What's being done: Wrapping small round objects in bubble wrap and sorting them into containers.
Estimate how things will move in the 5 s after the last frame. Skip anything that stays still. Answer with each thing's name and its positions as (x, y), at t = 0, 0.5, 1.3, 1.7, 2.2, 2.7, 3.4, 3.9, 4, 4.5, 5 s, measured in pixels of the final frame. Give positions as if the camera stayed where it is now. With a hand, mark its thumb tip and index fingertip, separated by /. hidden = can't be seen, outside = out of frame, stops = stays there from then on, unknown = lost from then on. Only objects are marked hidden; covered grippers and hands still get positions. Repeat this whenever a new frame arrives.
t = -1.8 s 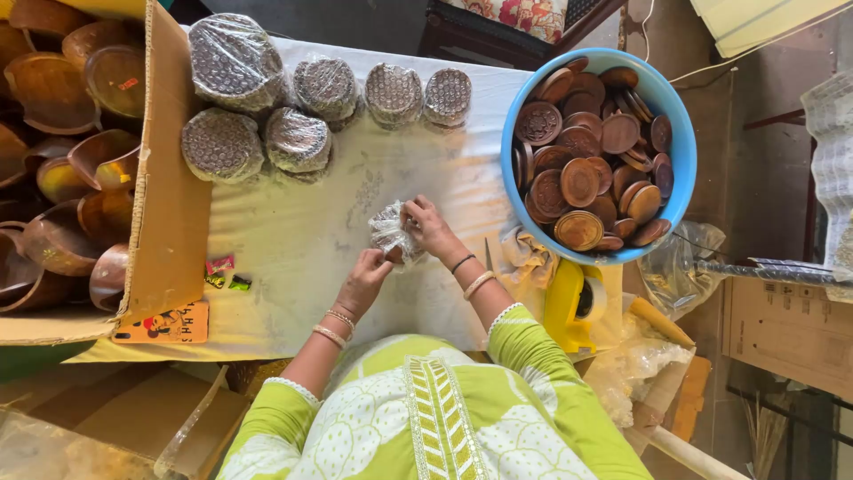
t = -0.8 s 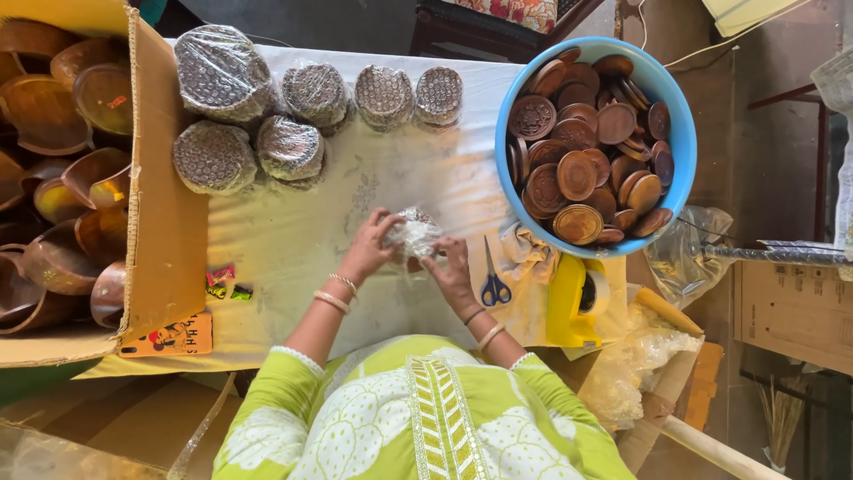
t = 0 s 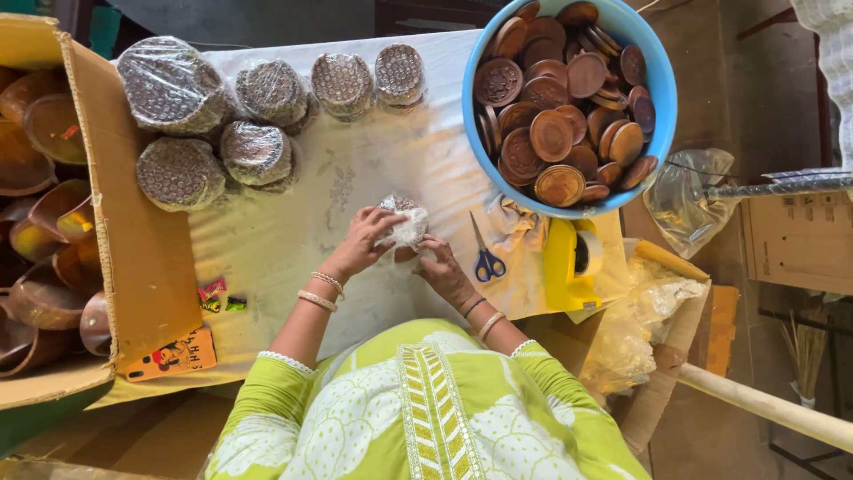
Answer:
left hand: (394, 244)/(405, 220) (404, 231)/(403, 224) (403, 230)/(404, 223) (402, 229)/(404, 222) (404, 227)/(404, 219) (404, 226)/(404, 216) (405, 226)/(404, 217) (409, 247)/(403, 219) (407, 245)/(403, 218) (405, 227)/(401, 216) (407, 226)/(397, 217)
right hand: (413, 271)/(420, 263) (423, 254)/(425, 251) (418, 262)/(426, 246) (419, 253)/(423, 238) (420, 248)/(421, 240) (420, 238)/(428, 235) (419, 247)/(420, 243) (412, 238)/(417, 228) (412, 235)/(416, 228) (416, 234)/(428, 213) (417, 237)/(411, 218)

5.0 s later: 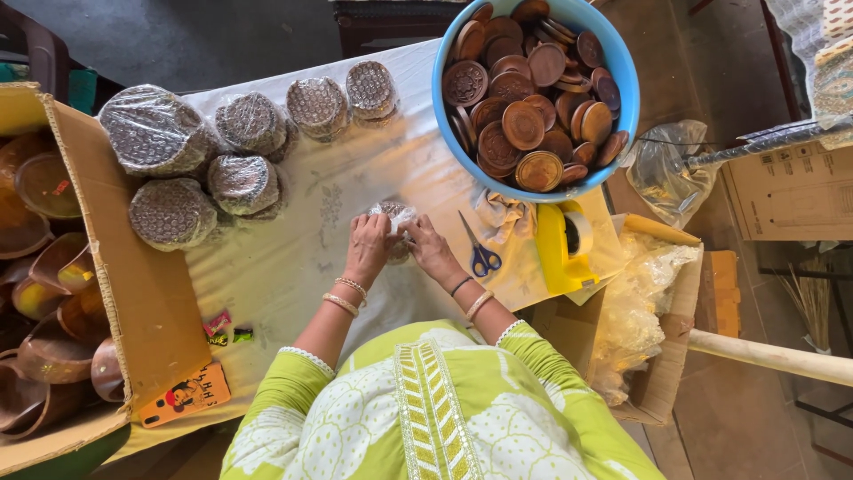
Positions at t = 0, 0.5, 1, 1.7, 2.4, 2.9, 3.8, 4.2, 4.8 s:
left hand: (398, 235)/(387, 229) (387, 260)/(397, 238) (403, 260)/(403, 243) (406, 261)/(401, 250) (408, 268)/(403, 245) (410, 268)/(403, 249) (406, 259)/(418, 253) (401, 254)/(411, 247) (400, 252)/(410, 245)
right hand: (409, 245)/(401, 227) (405, 246)/(400, 225) (409, 244)/(408, 227) (409, 270)/(417, 265) (419, 264)/(417, 258) (414, 260)/(416, 253) (413, 256)/(419, 241) stops

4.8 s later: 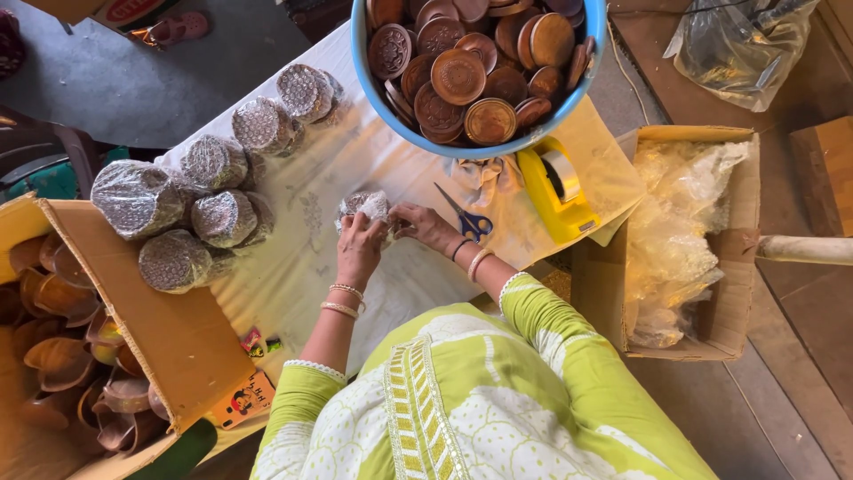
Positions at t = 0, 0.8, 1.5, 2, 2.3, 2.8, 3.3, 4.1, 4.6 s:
bubble-wrapped stack of wooden lids: (364, 215) (366, 216) (361, 217) (358, 224) stops
left hand: (378, 236)/(384, 227) (376, 237)/(381, 230) (373, 239)/(378, 230) (372, 241)/(374, 234) stops
right hand: (397, 233)/(390, 216) (584, 216)/(585, 211) (592, 224)/(611, 209) (588, 236)/(590, 232) (558, 271)/(559, 270) (390, 254)/(392, 248) (381, 246)/(379, 241) (386, 243)/(375, 233) (400, 234)/(376, 231)

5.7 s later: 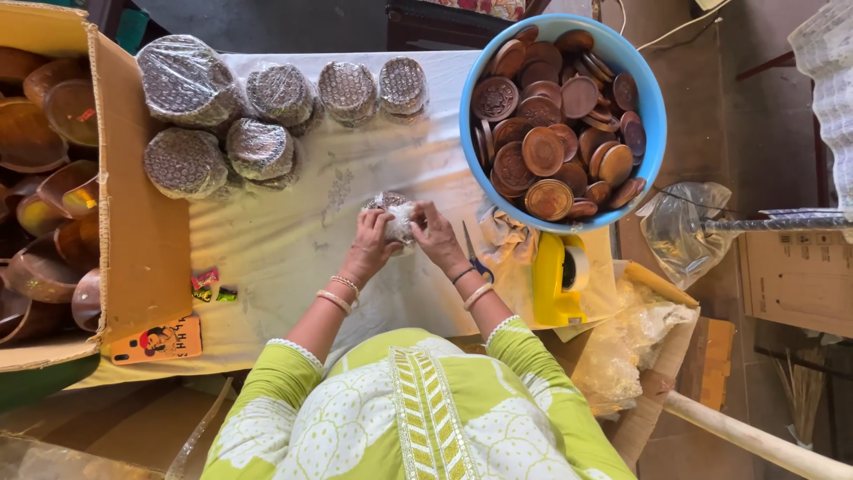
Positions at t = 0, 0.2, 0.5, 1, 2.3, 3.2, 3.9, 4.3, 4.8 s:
left hand: (400, 246)/(393, 217) (400, 247)/(398, 221) (369, 236)/(373, 217) (374, 215)/(383, 197) (371, 219)/(375, 210) (386, 208)/(386, 201) (396, 246)/(391, 215) (407, 248)/(398, 216) (409, 249)/(396, 219)
right hand: (410, 227)/(416, 210) (403, 226)/(410, 200) (403, 223)/(401, 201) (406, 226)/(385, 211) (413, 225)/(383, 209) (412, 223)/(389, 203) (412, 225)/(398, 215) (411, 221)/(400, 210) (440, 236)/(446, 223)

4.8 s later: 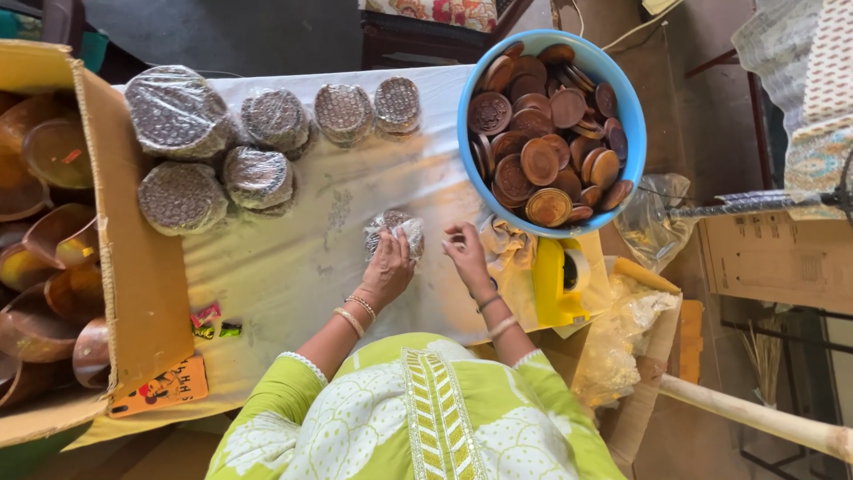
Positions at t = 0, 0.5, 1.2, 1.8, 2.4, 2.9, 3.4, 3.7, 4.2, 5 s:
left hand: (413, 259)/(398, 230) (412, 259)/(399, 226) (418, 262)/(406, 229) (418, 260)/(406, 228) (415, 258)/(404, 225) (418, 259)/(408, 228) (416, 260)/(411, 233) (421, 261)/(416, 236) stops
right hand: (442, 244)/(448, 231) (613, 312)/(614, 309) (584, 311)/(584, 309) (595, 315)/(590, 318) (588, 324)/(590, 324) (544, 342)/(544, 343) (472, 267)/(479, 266) (392, 225)/(395, 218) (395, 226)/(394, 224) (406, 224)/(397, 210)

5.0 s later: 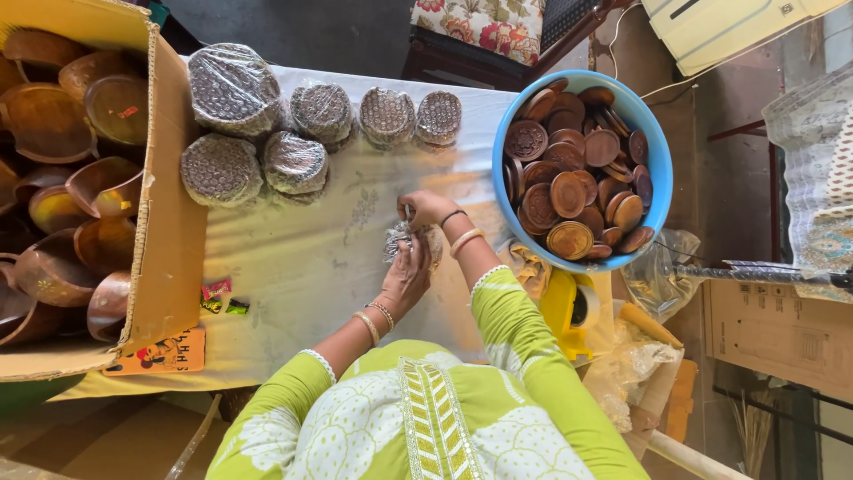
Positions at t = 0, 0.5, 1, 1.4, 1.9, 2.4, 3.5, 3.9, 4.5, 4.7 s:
left hand: (423, 269)/(422, 240) (421, 269)/(422, 243) (424, 271)/(419, 239) (408, 262)/(414, 222) (406, 258)/(411, 242) (407, 247)/(408, 242) (398, 254)/(411, 238) (405, 263)/(404, 246) (413, 252)/(404, 233) (408, 243)/(401, 238)
right hand: (411, 231)/(404, 216) (409, 233)/(406, 220) (410, 228)/(409, 216) (445, 252)/(444, 248) (417, 262)/(416, 252) (415, 252)/(421, 245) (417, 254)/(417, 241) (417, 247)/(420, 241) (418, 243)/(413, 231) (418, 243)/(415, 228)

